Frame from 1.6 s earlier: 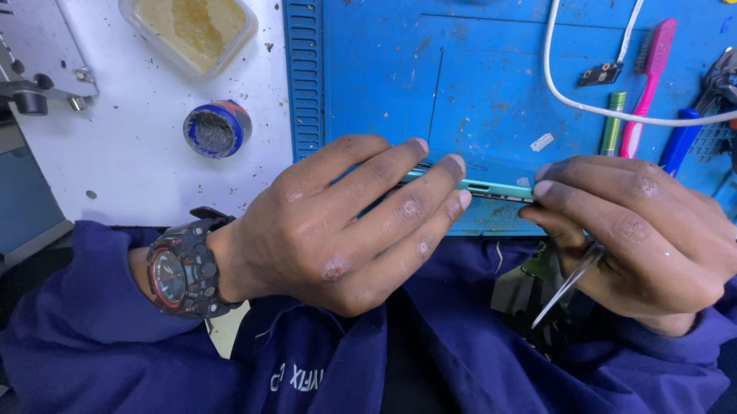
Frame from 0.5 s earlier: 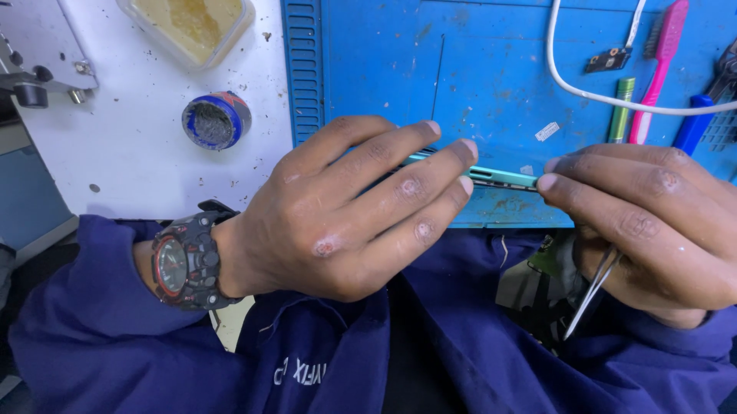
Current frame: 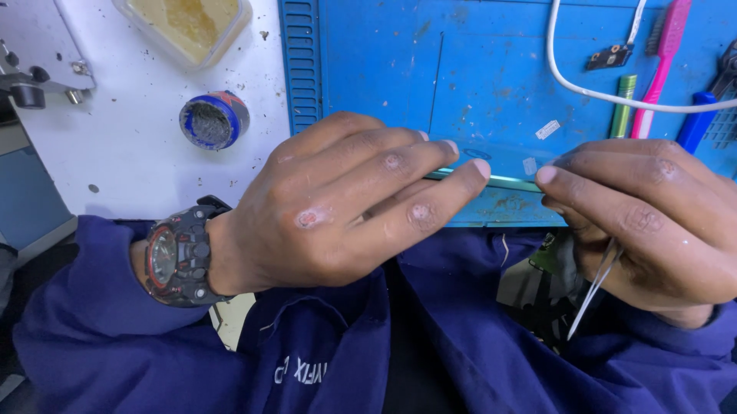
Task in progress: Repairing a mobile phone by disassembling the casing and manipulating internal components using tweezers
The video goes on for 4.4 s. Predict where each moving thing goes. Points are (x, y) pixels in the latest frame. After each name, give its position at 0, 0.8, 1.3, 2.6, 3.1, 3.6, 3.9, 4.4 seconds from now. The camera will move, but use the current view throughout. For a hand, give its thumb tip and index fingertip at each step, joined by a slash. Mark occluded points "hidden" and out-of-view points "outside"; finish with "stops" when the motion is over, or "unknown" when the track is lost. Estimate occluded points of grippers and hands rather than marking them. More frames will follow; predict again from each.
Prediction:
teal mobile phone: (466, 159) (466, 189) (467, 183) (459, 172) (455, 174) (452, 174) (451, 175) (444, 177)
curved metal tweezers: (606, 268) (562, 268) (563, 266) hidden hidden (631, 279) (623, 282) (617, 279)
left hand: (456, 180)/(476, 173) (426, 160)/(434, 163) (421, 160)/(443, 155) (408, 159)/(448, 163) (424, 170)/(414, 169) (429, 167)/(419, 164) (428, 166)/(418, 166) (421, 164)/(416, 165)
right hand: (575, 191)/(542, 175) (513, 232)/(519, 202) (543, 217)/(525, 191) unknown

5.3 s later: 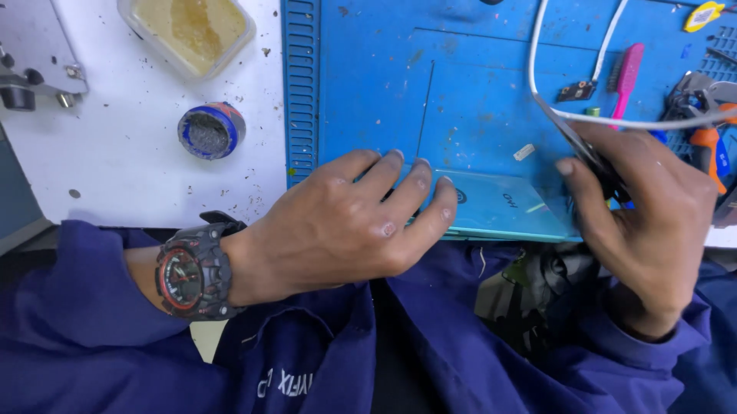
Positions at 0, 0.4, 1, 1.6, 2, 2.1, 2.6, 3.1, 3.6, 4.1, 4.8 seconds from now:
teal mobile phone: (474, 207) (503, 217) (496, 212) (524, 314) (523, 316) (522, 315) (553, 319) (557, 316) (559, 319) (554, 306) (519, 243)
curved metal tweezers: (590, 155) (548, 132) (523, 124) stops
left hand: (443, 186)/(437, 188) (410, 215)/(460, 200) (445, 235)/(457, 200) (468, 276)/(520, 255) (488, 340)/(543, 286) (490, 334)/(546, 286) (504, 331)/(581, 281) (526, 341)/(593, 273) (528, 344)/(603, 278) (549, 337)/(602, 288) (522, 245)/(544, 211)
right hand: (569, 154)/(576, 136) (601, 173)/(600, 145) (571, 252)/(584, 203) (628, 333)/(635, 319) (589, 317)/(598, 289) (579, 329)/(591, 282) (597, 362)/(626, 304) (599, 354)/(622, 295) (588, 353)/(627, 311) (559, 320)/(584, 273) (548, 261)/(571, 249)

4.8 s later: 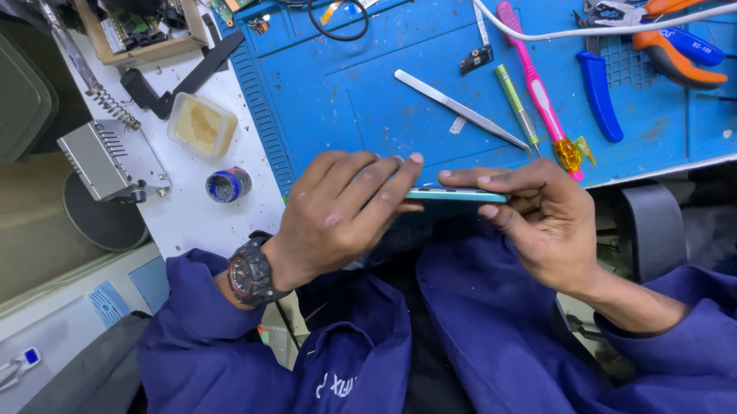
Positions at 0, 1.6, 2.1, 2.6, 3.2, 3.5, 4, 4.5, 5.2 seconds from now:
teal mobile phone: (428, 198) (372, 191) (409, 174) (397, 194) (392, 189) (386, 190) (382, 191) (374, 186) (345, 181)
curved metal tweezers: (463, 112) (463, 112) (463, 112) (463, 112) (463, 112) (463, 112) (456, 111) (622, 148) (600, 213)
left hand: (418, 196)/(421, 164) (309, 206)/(324, 176) (339, 198)/(333, 142) (315, 193)/(331, 172) (356, 202)/(363, 180) (341, 196)/(363, 185) (356, 201)/(364, 179) (358, 202)/(361, 177) (333, 180)/(346, 181)
right hand: (480, 209)/(494, 191) (494, 214)/(488, 194) (490, 149)/(476, 134) (467, 232)/(443, 182) (434, 200)/(431, 178) (430, 201)/(423, 187) (471, 159)/(475, 149) (509, 143)/(517, 132) (551, 212)/(536, 197)

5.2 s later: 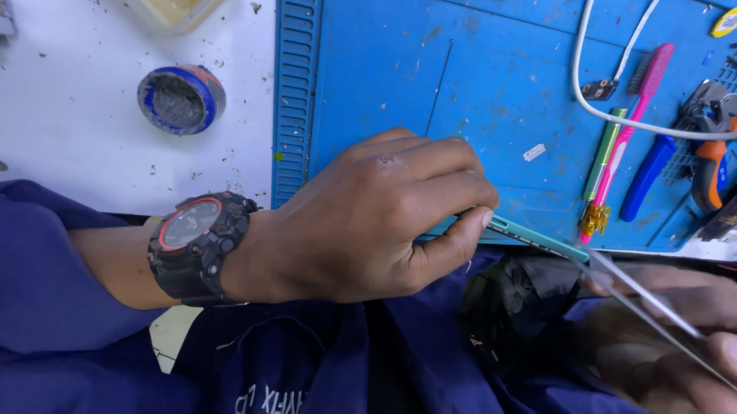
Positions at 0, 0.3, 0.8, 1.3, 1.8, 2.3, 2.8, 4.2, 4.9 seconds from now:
teal mobile phone: (497, 224) (495, 226) (488, 221) (486, 226) (489, 224) (487, 227) (489, 222) (479, 220) (493, 217)
curved metal tweezers: (656, 313) (629, 322) (580, 317) (567, 323) (637, 312) (616, 334) (552, 333) (558, 318) (616, 362)
left hand: (482, 218)/(485, 218) (482, 217)/(480, 219) (476, 214)/(469, 216) (478, 247)/(483, 211) (474, 229)/(480, 210) (477, 231)/(479, 214) (474, 211)/(474, 212) (465, 213)/(466, 213) (481, 205)/(477, 207)
right hand: (653, 317)/(629, 288) (624, 311)/(566, 278) (573, 348)/(583, 321) (545, 353)/(569, 327) (646, 305)/(565, 260) (646, 391)/(588, 303) (544, 370)/(559, 352) (543, 337)/(552, 325) (594, 350)/(554, 310)

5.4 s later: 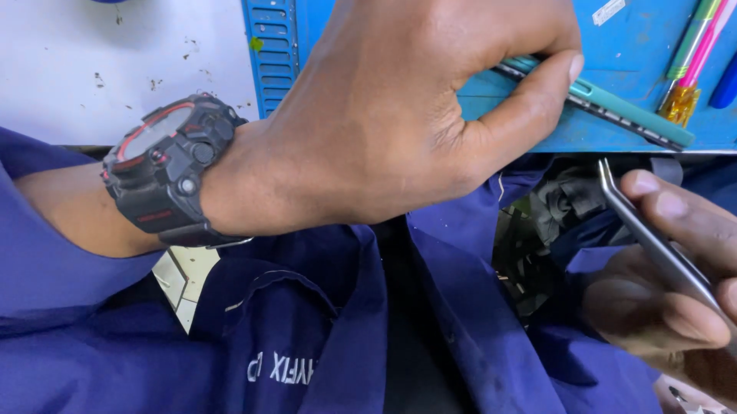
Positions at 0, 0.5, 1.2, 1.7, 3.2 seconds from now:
teal mobile phone: (583, 90) (573, 109) (573, 125) (569, 132) (560, 138)
curved metal tweezers: (691, 282) (653, 283) (634, 287) (625, 284) (609, 284)
left hand: (564, 59)/(541, 82) (560, 77)/(540, 101) (557, 95)/(538, 123) (550, 107)/(547, 124) (551, 155)/(556, 111)
right hand: (707, 290)/(671, 215) (681, 400)/(672, 268) (597, 299)/(668, 277) (593, 307)/(639, 267) (558, 299)/(616, 272)

